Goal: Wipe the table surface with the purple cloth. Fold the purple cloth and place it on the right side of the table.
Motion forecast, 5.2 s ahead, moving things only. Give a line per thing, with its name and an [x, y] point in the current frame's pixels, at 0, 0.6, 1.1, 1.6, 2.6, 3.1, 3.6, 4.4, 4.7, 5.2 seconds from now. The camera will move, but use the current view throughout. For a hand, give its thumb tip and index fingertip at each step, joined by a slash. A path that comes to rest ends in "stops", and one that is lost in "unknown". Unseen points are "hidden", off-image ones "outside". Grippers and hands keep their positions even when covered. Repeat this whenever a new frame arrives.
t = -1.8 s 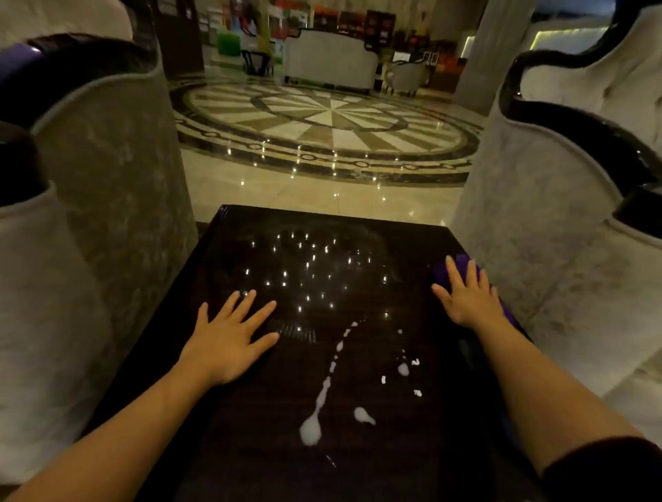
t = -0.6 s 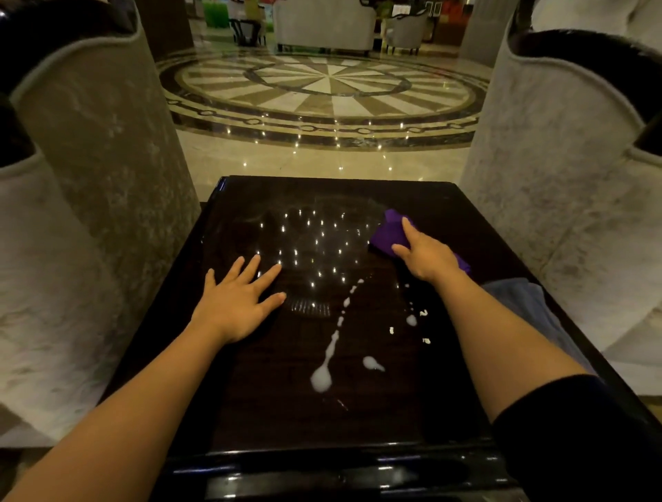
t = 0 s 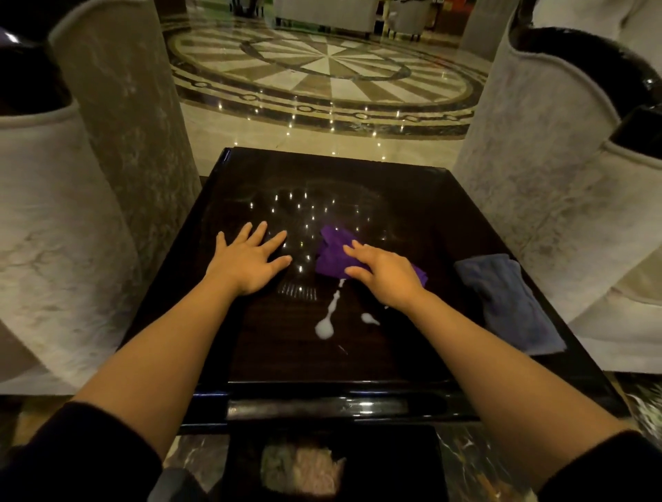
purple cloth: [354, 259] [329, 333] [325, 389] [368, 314] [404, 258] [377, 339] [321, 445] [367, 398] [366, 411] [402, 399]
left hand: [289, 256]/[283, 227] [288, 256]/[282, 227] [288, 255]/[282, 228] [288, 254]/[282, 226] [287, 257]/[281, 228] [298, 260]/[292, 231] [288, 256]/[281, 229] [346, 270]/[341, 289] [355, 384]/[370, 371] [357, 343]/[376, 338]
right hand: [345, 266]/[342, 241] [323, 347]/[314, 312] [323, 413]/[318, 385] [381, 331]/[379, 299] [398, 265]/[395, 240] [372, 346]/[364, 309] [323, 453]/[305, 425] [372, 393]/[347, 351] [357, 431]/[355, 327] [424, 385]/[413, 344]

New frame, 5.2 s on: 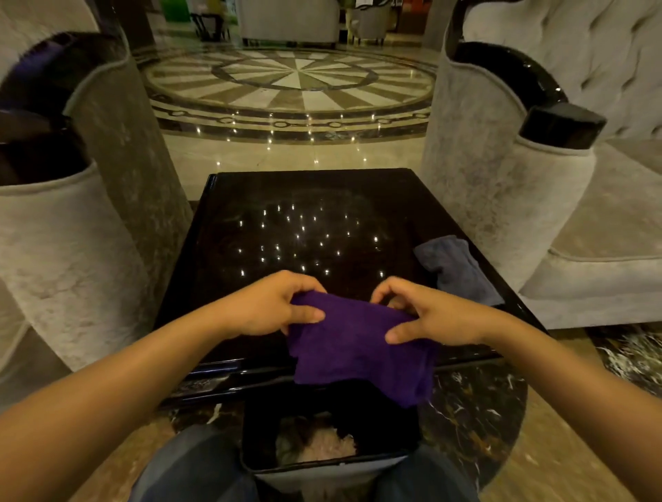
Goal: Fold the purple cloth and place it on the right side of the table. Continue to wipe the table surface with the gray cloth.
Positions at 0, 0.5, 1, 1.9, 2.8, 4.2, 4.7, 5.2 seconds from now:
purple cloth: [360, 346] [370, 309] [354, 299] [405, 199] [407, 206] stops
gray cloth: [457, 270] [457, 270] [457, 270] [457, 270] [447, 269] [292, 384] [377, 249] [329, 239]
left hand: [327, 313]/[339, 307] [332, 268]/[350, 268] [307, 263]/[310, 243] [299, 263]/[299, 244] [297, 264]/[297, 246] [274, 269]/[270, 248] [250, 285]/[244, 262] [249, 287]/[245, 265]
right hand: [378, 337]/[366, 307] [372, 325]/[373, 292] [374, 305]/[359, 273] [402, 213]/[407, 199] [428, 270]/[444, 242] [311, 381]/[277, 365] [373, 244]/[371, 224] [323, 237]/[319, 221]

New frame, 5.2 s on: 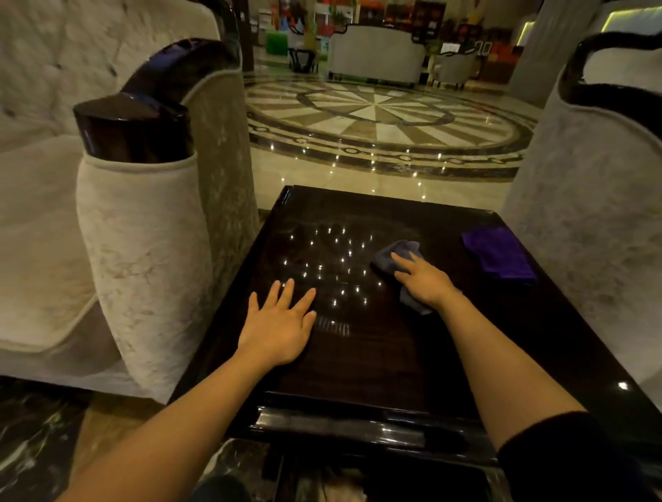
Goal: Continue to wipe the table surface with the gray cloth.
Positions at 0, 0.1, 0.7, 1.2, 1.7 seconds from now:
gray cloth: [405, 273] [388, 278] [348, 357] [355, 431] [527, 321]
right hand: [396, 269]/[393, 251] [378, 280]/[370, 260] [347, 374]/[317, 347] [376, 440]/[339, 440] [531, 329]/[520, 295]

